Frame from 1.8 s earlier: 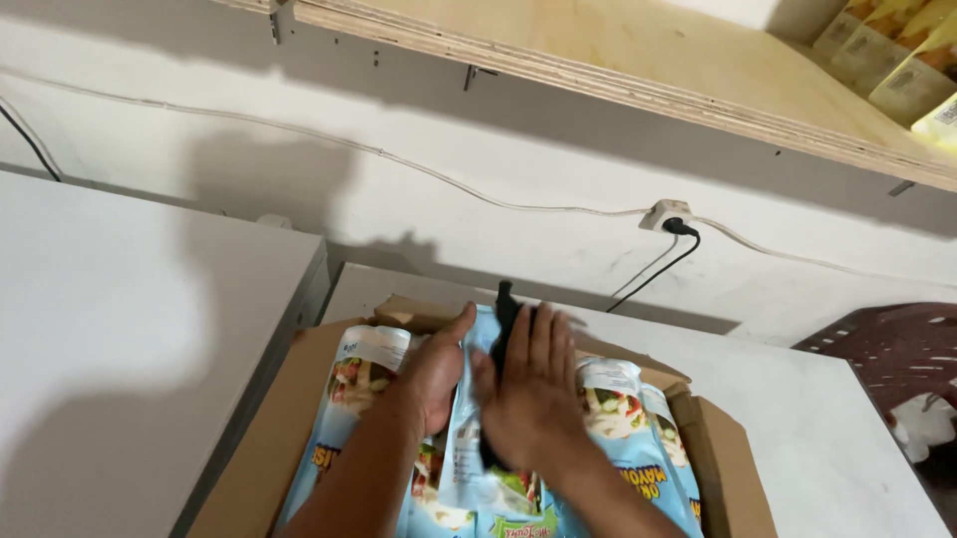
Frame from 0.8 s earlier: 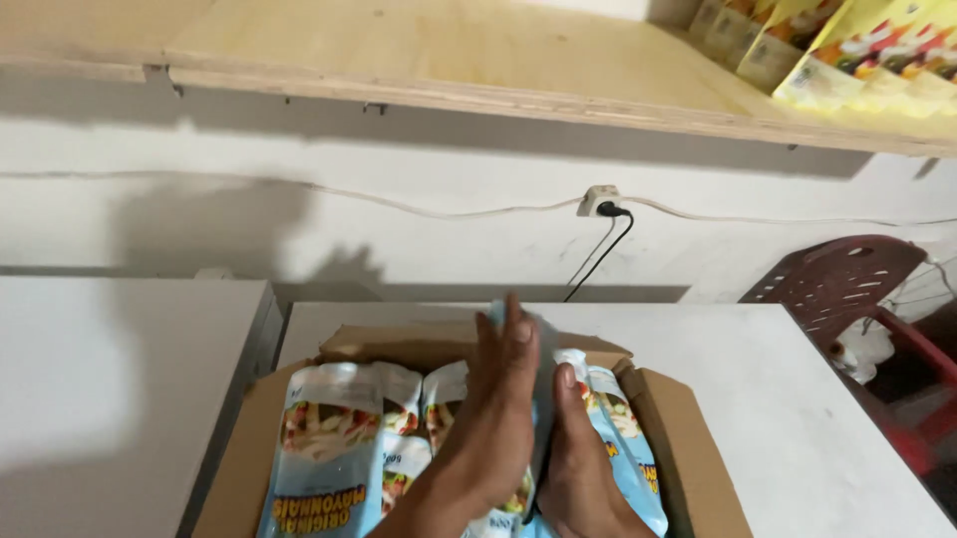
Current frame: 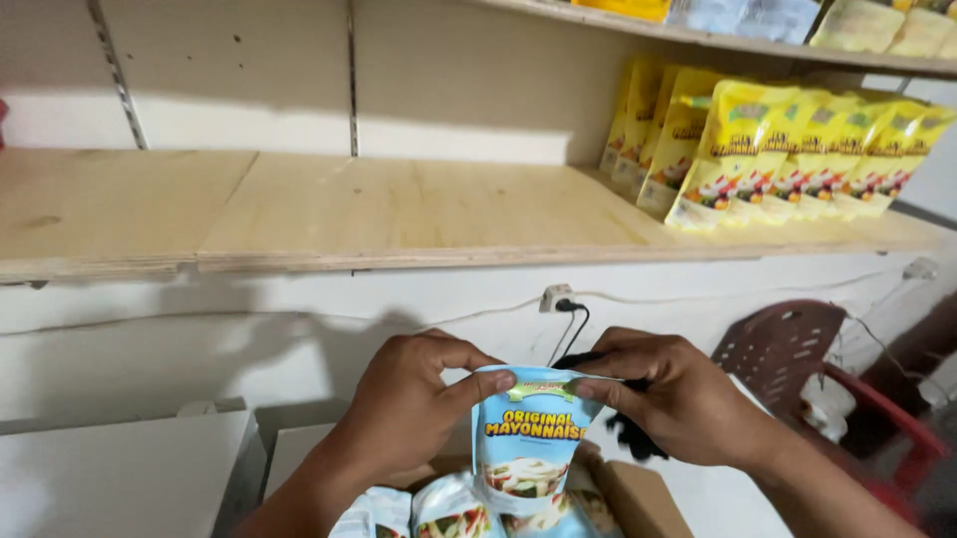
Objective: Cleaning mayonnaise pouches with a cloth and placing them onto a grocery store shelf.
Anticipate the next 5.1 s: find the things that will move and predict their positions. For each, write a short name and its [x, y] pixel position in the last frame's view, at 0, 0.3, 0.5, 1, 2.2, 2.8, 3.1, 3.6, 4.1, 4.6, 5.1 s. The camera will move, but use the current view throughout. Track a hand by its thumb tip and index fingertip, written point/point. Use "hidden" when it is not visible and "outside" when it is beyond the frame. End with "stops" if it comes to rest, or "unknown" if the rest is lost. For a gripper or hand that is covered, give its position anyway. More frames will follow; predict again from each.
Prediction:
light blue mayonnaise pouch: [529, 439] [616, 289] [635, 196] [637, 149] [578, 120] [591, 114] [592, 112] [577, 141] stops
light blue mayonnaise pouch: hidden hidden hidden hidden hidden hidden hidden hidden [538, 531] outside [513, 523]
black cloth: [628, 411] [745, 258] [744, 189] [712, 172] [615, 224] [612, 215] [625, 210] [621, 263] [564, 461] [499, 507] outside
left hand: [505, 380]/[496, 375] [582, 193]/[585, 208] [616, 96]/[615, 116] [635, 221]/[622, 186] [580, 167]/[561, 146] [593, 160]/[570, 133] [590, 173]/[559, 156] [591, 246]/[571, 261] [524, 465]/[514, 431] [441, 535]/outside outside
right hand: [582, 396]/[566, 400] [644, 211]/[652, 227] [685, 123]/[673, 144] [707, 120]/[704, 117] [609, 221]/[609, 211] [608, 218]/[607, 204] [616, 208]/[615, 196] [604, 225]/[624, 243] [540, 467]/[553, 474] [462, 492]/[464, 476] outside/[432, 514]

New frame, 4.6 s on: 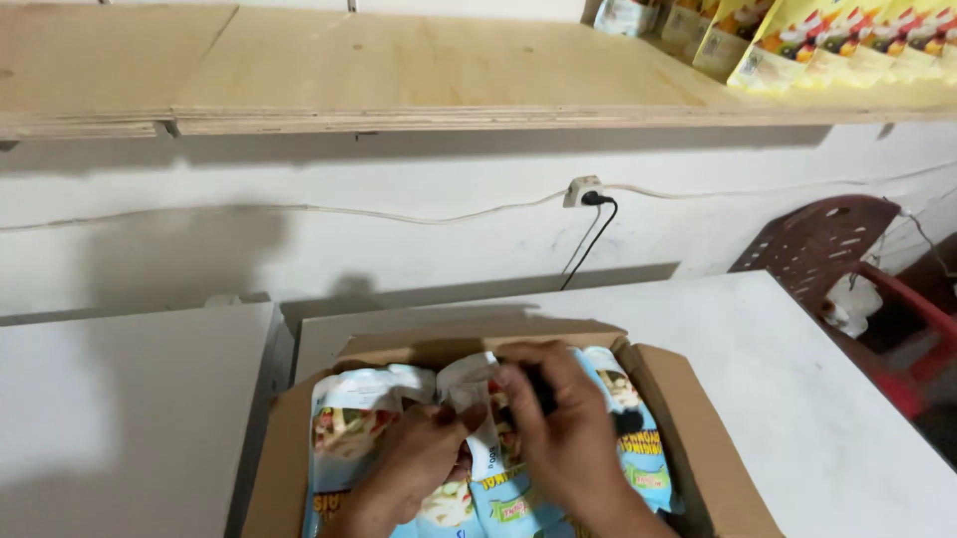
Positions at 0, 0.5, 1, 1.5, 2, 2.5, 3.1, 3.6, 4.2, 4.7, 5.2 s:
light blue mayonnaise pouch: [501, 441] [532, 411] [494, 430] [502, 411] [515, 411] [506, 430] [517, 427] [493, 425] [513, 422] [540, 413] [644, 398]
black cloth: [541, 392] [512, 527] [548, 490] [545, 480] [505, 416] [513, 391] [446, 413] [545, 418] [596, 392] [539, 357] [639, 216]
left hand: [472, 418]/[474, 437] [451, 428]/[472, 433] [454, 431]/[473, 445] [463, 424]/[454, 436] [480, 430]/[446, 444] [455, 405]/[444, 441] [436, 400]/[437, 437] [431, 394]/[427, 433] [456, 395]/[420, 395] [551, 425]/[537, 391] [646, 417]/[648, 387]
right hand: [503, 377]/[504, 363] [471, 442]/[465, 399] [535, 374]/[553, 336] [559, 370]/[547, 348] [510, 383]/[501, 359] [509, 431]/[496, 396] [469, 458]/[454, 411] [541, 444]/[549, 389] [573, 399]/[586, 386] [589, 354]/[572, 344] [674, 308]/[659, 319]

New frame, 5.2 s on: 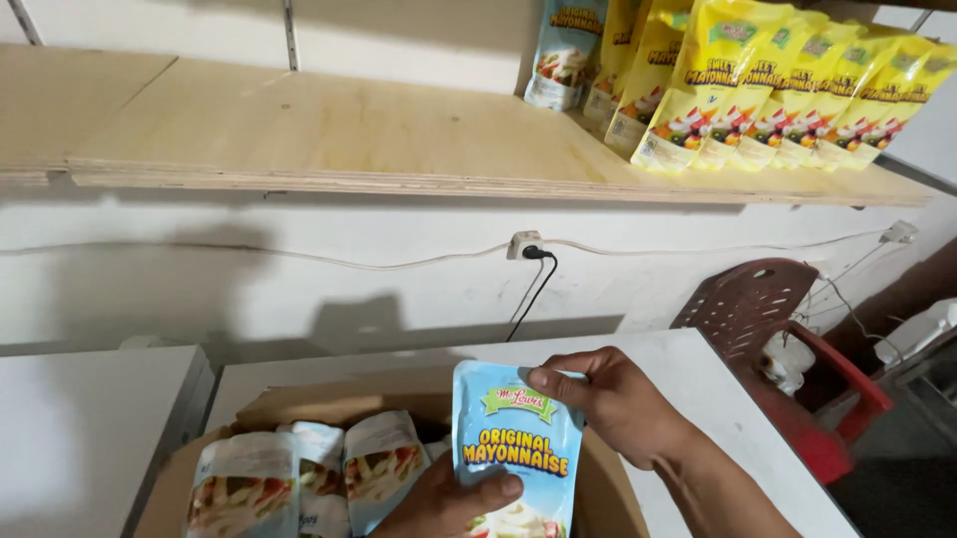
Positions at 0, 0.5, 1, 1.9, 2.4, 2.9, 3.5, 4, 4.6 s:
light blue mayonnaise pouch: [514, 460] [556, 325] [551, 118] [509, 62] [493, 52] [495, 48] [495, 46] [491, 46] [483, 59]
black cloth: [485, 293] [576, 155] [669, 12] [555, 151] [544, 144] [547, 145] [548, 143] [543, 144] [543, 202]
left hand: [513, 481]/[529, 448] [517, 252]/[513, 263] [533, 10]/[530, 35] [508, 115]/[502, 89] [497, 89]/[489, 61] [501, 85]/[491, 58] [502, 87]/[480, 58] [487, 120]/[460, 105] [472, 245]/[467, 244]
right hand: [538, 373]/[532, 382] [595, 246]/[588, 257] [614, 21]/[616, 34] [542, 151]/[544, 150] [531, 142]/[533, 137] [534, 142]/[535, 140] [533, 139]/[536, 135] [532, 142]/[534, 138] [531, 189]/[533, 171]

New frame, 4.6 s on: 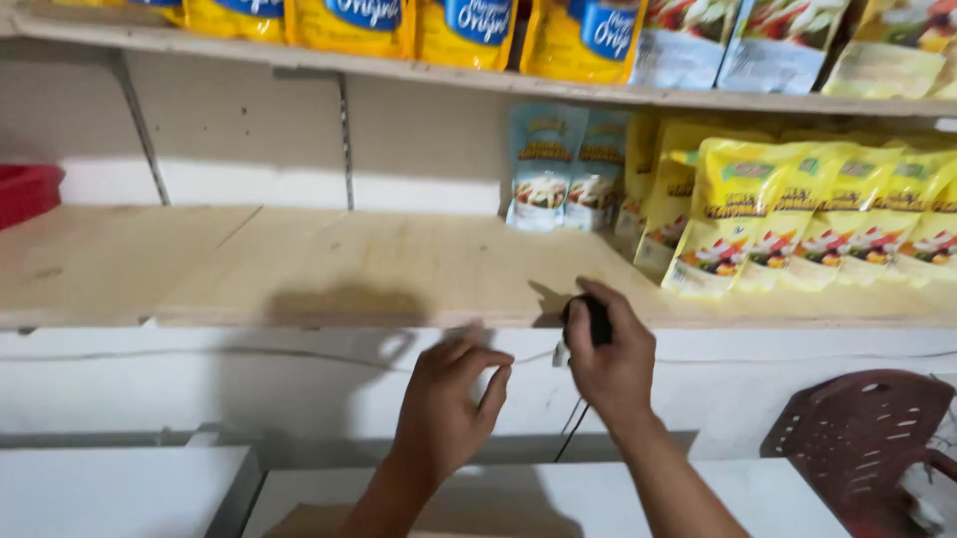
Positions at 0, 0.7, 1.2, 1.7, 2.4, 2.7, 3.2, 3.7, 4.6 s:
black cloth: [589, 320] outside outside outside outside outside hidden hidden outside
left hand: [505, 371]/[502, 366] outside outside outside outside outside outside outside outside/[432, 534]
right hand: [575, 306]/[579, 286] outside outside/[455, 529] outside outside outside outside unknown

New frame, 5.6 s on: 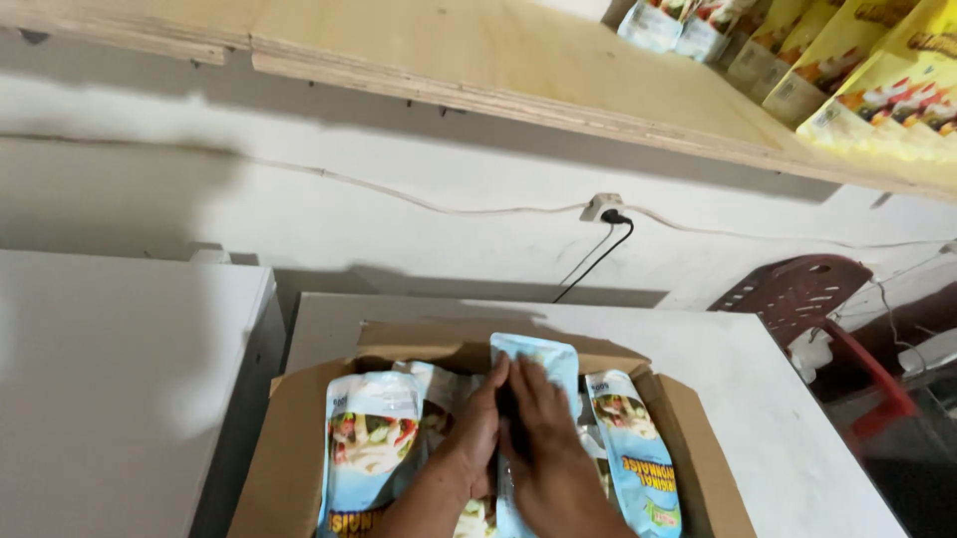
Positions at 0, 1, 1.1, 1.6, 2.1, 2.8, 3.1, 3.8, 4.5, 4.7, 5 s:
light blue mayonnaise pouch: [531, 426] [525, 431] [528, 430] [535, 439] [558, 449] [625, 470] [782, 365] [878, 91] [823, 33] [798, 19] [770, 4]
black cloth: [511, 411] [543, 434] [538, 378] [560, 352] [567, 376] [671, 414] [815, 308] outside outside [804, 174] [766, 155]
left hand: [508, 353]/[547, 372] [492, 350]/[546, 367] [493, 352]/[544, 366] [504, 353]/[551, 379] [550, 360]/[556, 348] [622, 397]/[602, 386] [767, 315]/[742, 310] outside [807, 110]/[796, 55] [782, 91]/[774, 50] [761, 63]/[756, 23]
right hand: [519, 416]/[536, 354] [517, 465]/[563, 408] [521, 410]/[553, 358] [536, 422]/[540, 358] [561, 390]/[562, 367] [682, 450]/[652, 424] [842, 330]/[824, 316] outside outside [816, 164]/[817, 136] [789, 157]/[795, 133]

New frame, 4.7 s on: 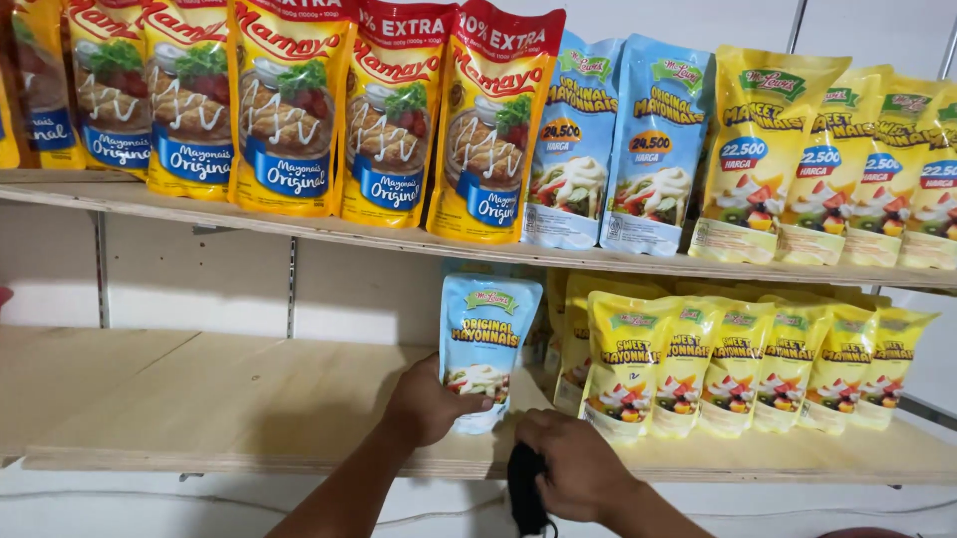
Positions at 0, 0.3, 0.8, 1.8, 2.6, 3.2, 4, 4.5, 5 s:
light blue mayonnaise pouch: [483, 353] [493, 331] [517, 309] [451, 311] [408, 298] [399, 295] stops
black cloth: [526, 486] [500, 467] [499, 453] [483, 457] [446, 430] [444, 430] [444, 431] [450, 423] outside
left hand: [488, 409]/[481, 374] [499, 377]/[491, 346] [520, 353]/[510, 329] [445, 364]/[439, 342] [407, 340]/[389, 318] [394, 333]/[376, 315] [407, 336]/[390, 316] [410, 353]/[376, 343] outside
right hand: [536, 473]/[527, 446] [525, 464]/[524, 439] [522, 454]/[521, 428] [505, 455]/[507, 429] [458, 413]/[471, 406] [456, 414]/[468, 407] [456, 415]/[468, 405] [462, 409]/[471, 398] outside

